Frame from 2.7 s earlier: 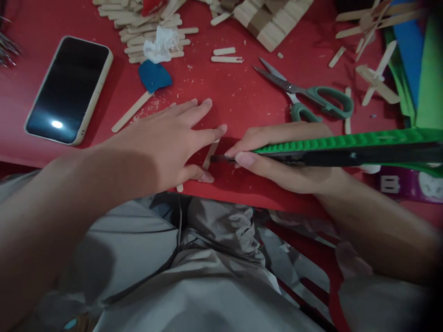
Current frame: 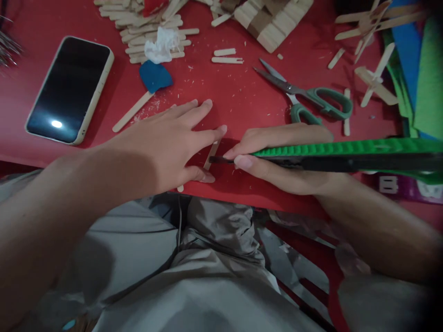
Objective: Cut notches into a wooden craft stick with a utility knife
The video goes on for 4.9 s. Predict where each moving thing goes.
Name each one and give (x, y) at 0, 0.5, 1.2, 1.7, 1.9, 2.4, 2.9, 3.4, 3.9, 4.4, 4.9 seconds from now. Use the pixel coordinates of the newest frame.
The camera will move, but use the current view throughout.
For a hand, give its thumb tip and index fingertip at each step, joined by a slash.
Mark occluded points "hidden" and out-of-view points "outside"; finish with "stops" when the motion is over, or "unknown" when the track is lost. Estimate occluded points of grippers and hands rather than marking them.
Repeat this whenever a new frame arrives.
green utility knife: (334, 157) (333, 150) (333, 151) (340, 148) (337, 148) (345, 130) (341, 135) (341, 132) (341, 132) (342, 129) (343, 129)
short notched wooden craft stick: (211, 156) (211, 155) (212, 155) (212, 156) (210, 155) (217, 147) stops
left hand: (203, 172)/(223, 131) (211, 173)/(221, 133) (207, 171)/(222, 132) (211, 174)/(227, 134) (209, 173)/(222, 133) (217, 158)/(217, 118) (214, 160)/(221, 123) (210, 155)/(214, 117) (208, 155)/(212, 115) (209, 156)/(214, 120) (211, 155)/(216, 120)
right hand: (231, 160)/(226, 168) (231, 150)/(224, 154) (232, 150)/(225, 155) (236, 149)/(231, 159) (236, 150)/(230, 157) (238, 131)/(239, 135) (237, 132)/(234, 140) (236, 131)/(234, 136) (238, 131)/(234, 140) (239, 129)/(235, 137) (239, 129)/(238, 140)

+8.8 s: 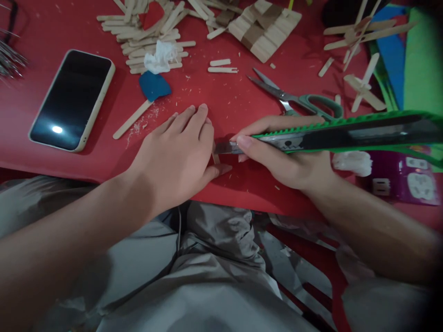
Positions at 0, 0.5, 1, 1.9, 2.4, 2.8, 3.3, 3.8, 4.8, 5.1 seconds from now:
green utility knife: (331, 136) (332, 136) (332, 135) (332, 133) (333, 156) (332, 163) (329, 174) (337, 173) (339, 174) (336, 163)
left hand: (207, 162)/(216, 130) (207, 162)/(213, 129) (209, 160)/(215, 127) (209, 160)/(213, 126) (216, 156)/(213, 127) (218, 155)/(212, 125) (219, 159)/(210, 122) (215, 157)/(210, 124) stops
right hand: (233, 138)/(231, 148) (233, 137)/(230, 147) (236, 133)/(231, 142) (235, 133)/(230, 142) (234, 139)/(228, 143) (234, 142)/(227, 148) (231, 146)/(225, 156) (239, 144)/(229, 156) (241, 146)/(236, 160) (238, 143)/(233, 151)

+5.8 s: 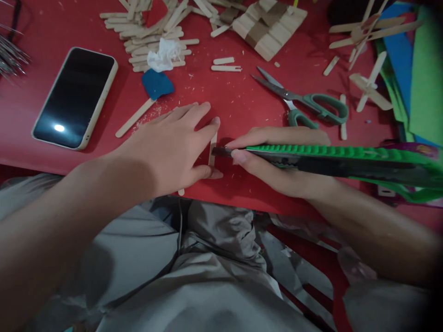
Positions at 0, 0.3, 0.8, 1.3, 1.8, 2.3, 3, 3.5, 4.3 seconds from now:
green utility knife: (331, 162) (331, 160) (329, 163) (333, 152) (327, 154) (327, 156) (323, 148) stops
right hand: (233, 149)/(223, 151) (232, 150)/(223, 154) (231, 153)/(221, 155) (229, 150)/(223, 156) (226, 156)/(221, 155) (225, 159)/(221, 160) (228, 150)/(224, 147) (230, 145)/(221, 151) (228, 147)/(221, 146)

